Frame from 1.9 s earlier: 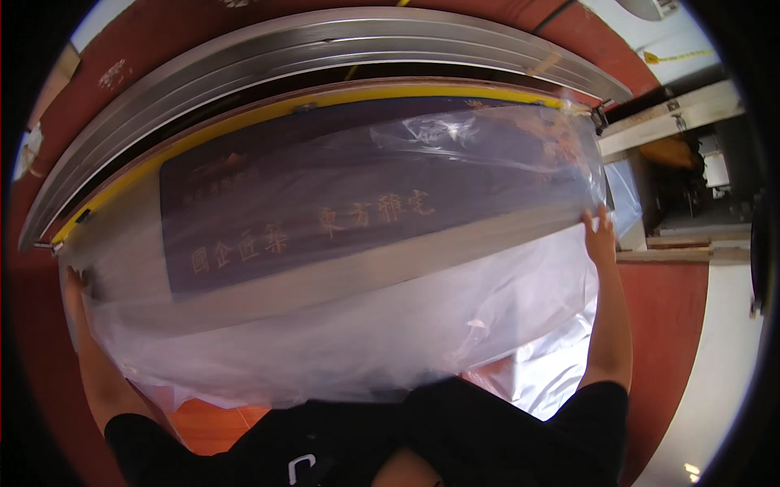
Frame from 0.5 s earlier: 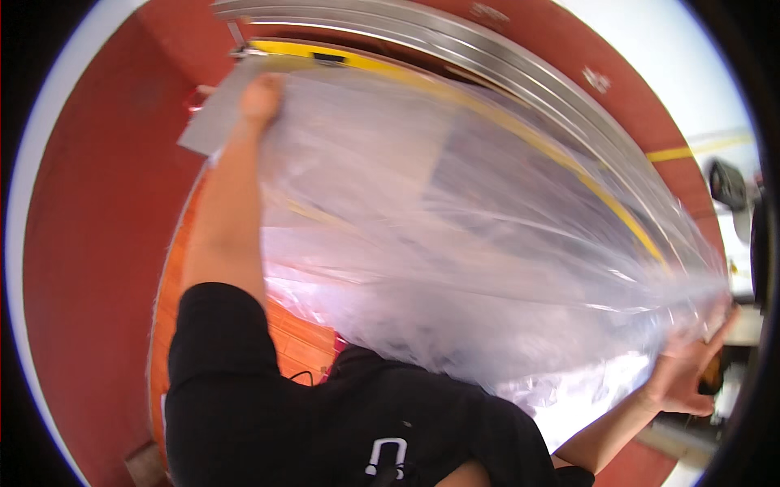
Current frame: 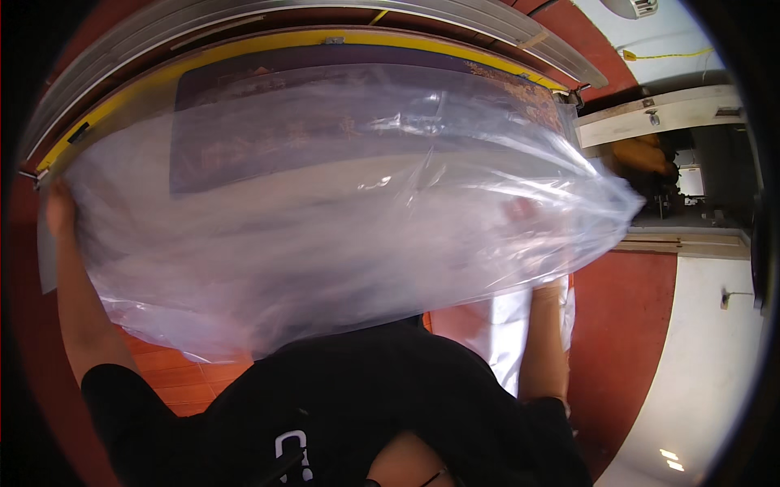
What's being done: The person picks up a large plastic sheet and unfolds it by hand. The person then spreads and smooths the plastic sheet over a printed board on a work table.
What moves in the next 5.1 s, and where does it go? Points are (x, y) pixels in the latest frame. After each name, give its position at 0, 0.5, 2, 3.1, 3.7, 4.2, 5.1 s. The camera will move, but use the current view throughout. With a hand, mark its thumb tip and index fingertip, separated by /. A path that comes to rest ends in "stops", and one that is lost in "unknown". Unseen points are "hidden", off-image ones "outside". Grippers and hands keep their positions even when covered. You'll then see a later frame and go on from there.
large translucent plastic sheet: (341, 213) (356, 156) (313, 167) (301, 155) (337, 162) (312, 197) (290, 216)
left hand: (58, 180)/(56, 185) (45, 201)/(44, 201) (48, 168)/(51, 171) (68, 131)/(74, 133) (356, 66)/(347, 64) (78, 207)/(70, 217) (67, 264)/(65, 271)
right hand: (648, 218)/(634, 205) (595, 164)/(617, 139) (495, 77)/(497, 85) (499, 54)/(496, 63) (465, 65)/(462, 72) (382, 154)/(401, 100) (413, 93)/(426, 74)

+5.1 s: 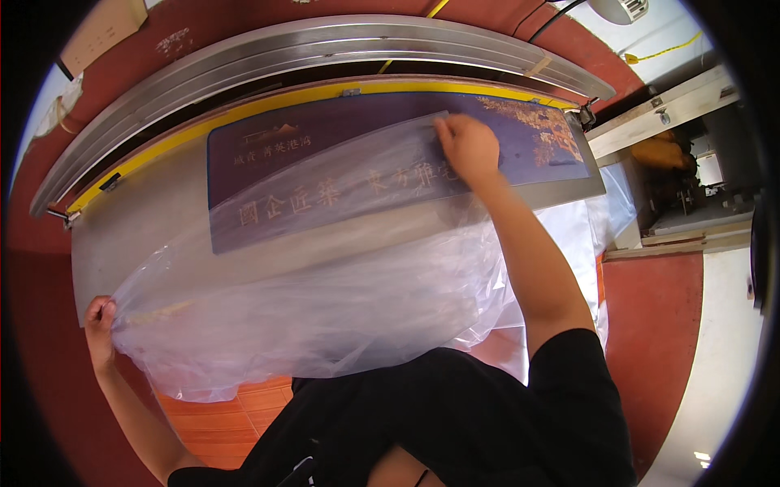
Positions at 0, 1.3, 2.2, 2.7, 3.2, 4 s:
large translucent plastic sheet: (329, 268) (313, 211) (317, 242) (294, 304) (378, 284) (451, 187)
left hand: (111, 306)/(109, 312) (124, 150)/(128, 158) (172, 184)/(168, 147) (43, 302)/(45, 290) (181, 161)/(176, 165) (110, 227)/(103, 228)
right hand: (433, 139)/(444, 117) (487, 85)/(478, 93) (431, 103)/(427, 107) (463, 296)/(465, 287) (647, 298)/(651, 296) (592, 162)/(599, 166)

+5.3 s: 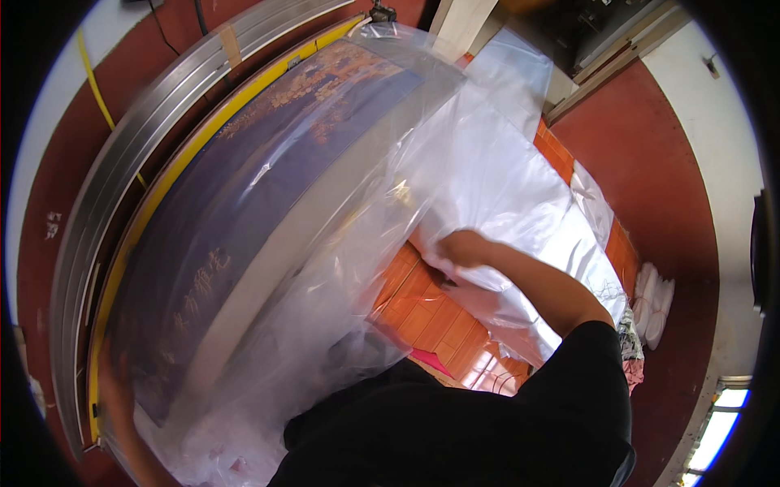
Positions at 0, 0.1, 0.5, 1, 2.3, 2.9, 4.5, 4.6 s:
large translucent plastic sheet: (311, 262) (323, 276) (300, 339) (254, 317) (199, 411) (189, 409) (212, 366) (213, 364)
left hand: (132, 358)/(116, 337) (225, 360)/(208, 310) outside/(311, 472) (31, 277)/(27, 268) (118, 410)/(105, 403) (108, 418)/(115, 421) outside (122, 486)/(121, 480)
right hand: (449, 263)/(450, 260) (424, 303)/(429, 299) (482, 324)/(481, 307) (575, 178)/(581, 151) (261, 199)/(242, 167) (265, 216)/(240, 184) (180, 184)/(187, 182) (187, 180)/(195, 182)

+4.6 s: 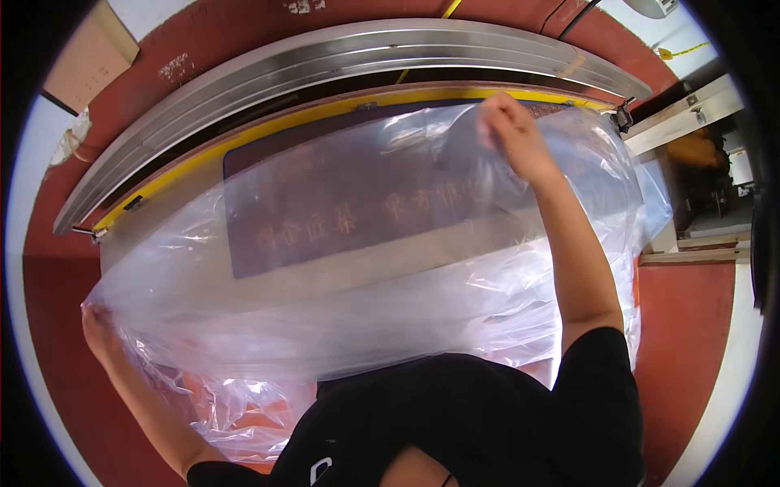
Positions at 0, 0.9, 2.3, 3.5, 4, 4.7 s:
large translucent plastic sheet: (366, 268) (368, 222) (423, 252) (326, 290) (348, 245) (329, 255)
left hand: (88, 303)/(93, 295) (131, 195)/(141, 201) (232, 256)/(224, 260) (124, 325)/(131, 316) (162, 165)/(163, 177) (153, 181)/(167, 181)
right hand: (483, 116)/(485, 122) (542, 94)/(538, 101) (507, 189)/(517, 155) (458, 101)/(469, 100) (510, 83)/(514, 98) (532, 89)/(522, 97)

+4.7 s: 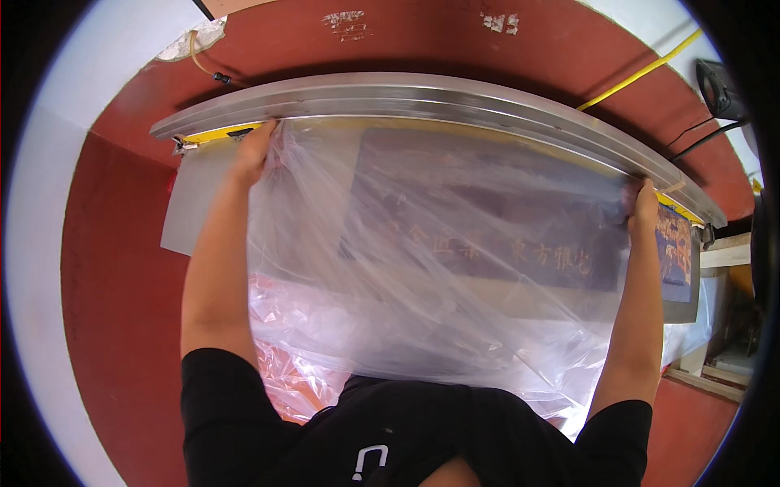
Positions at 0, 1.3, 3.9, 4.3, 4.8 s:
large translucent plastic sheet: (427, 262) (467, 339) (558, 303) (507, 285) (397, 304)
left hand: (269, 118)/(283, 124) outside (217, 159)/(210, 157) (187, 197)/(180, 194) (215, 184)/(209, 186)
right hand: (644, 180)/(634, 182) (697, 321)/(719, 306) (716, 366)/(722, 368) (676, 251)/(685, 241) (686, 259)/(692, 245)

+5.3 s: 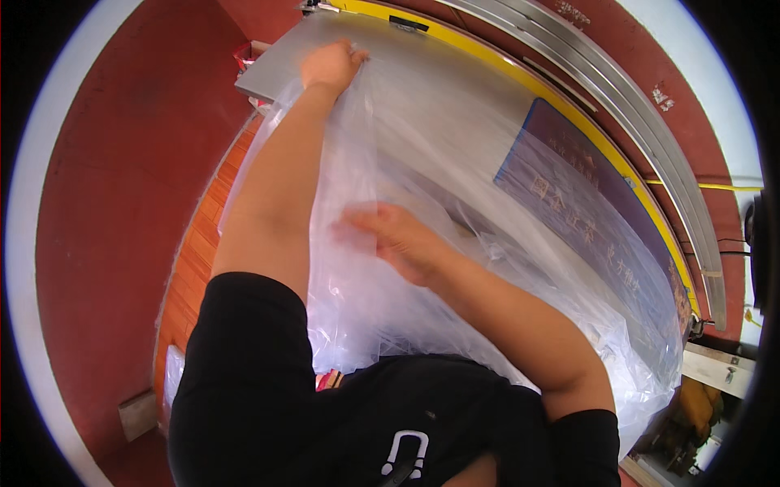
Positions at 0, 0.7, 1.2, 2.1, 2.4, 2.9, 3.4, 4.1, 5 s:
large translucent plastic sheet: (433, 250) (500, 232) (524, 295) (554, 356) (571, 338) (527, 293) (536, 285) (569, 256) (541, 232)
left hand: (366, 50)/(345, 52) (339, 51)/(326, 51) (337, 47)/(326, 44) (316, 44)/(305, 40) (316, 44)/(303, 42) (303, 52)/(293, 45) (281, 52)/(277, 48) (235, 34)/(239, 34) (346, 10)/(338, 17)
right hand: (367, 226)/(359, 217) (675, 313)/(672, 283) (618, 356)/(626, 334) (677, 453)/(676, 450) (669, 424)/(691, 409) (641, 302)/(660, 294) (636, 291)/(651, 281) (690, 290)/(683, 288) (680, 275)/(676, 277)

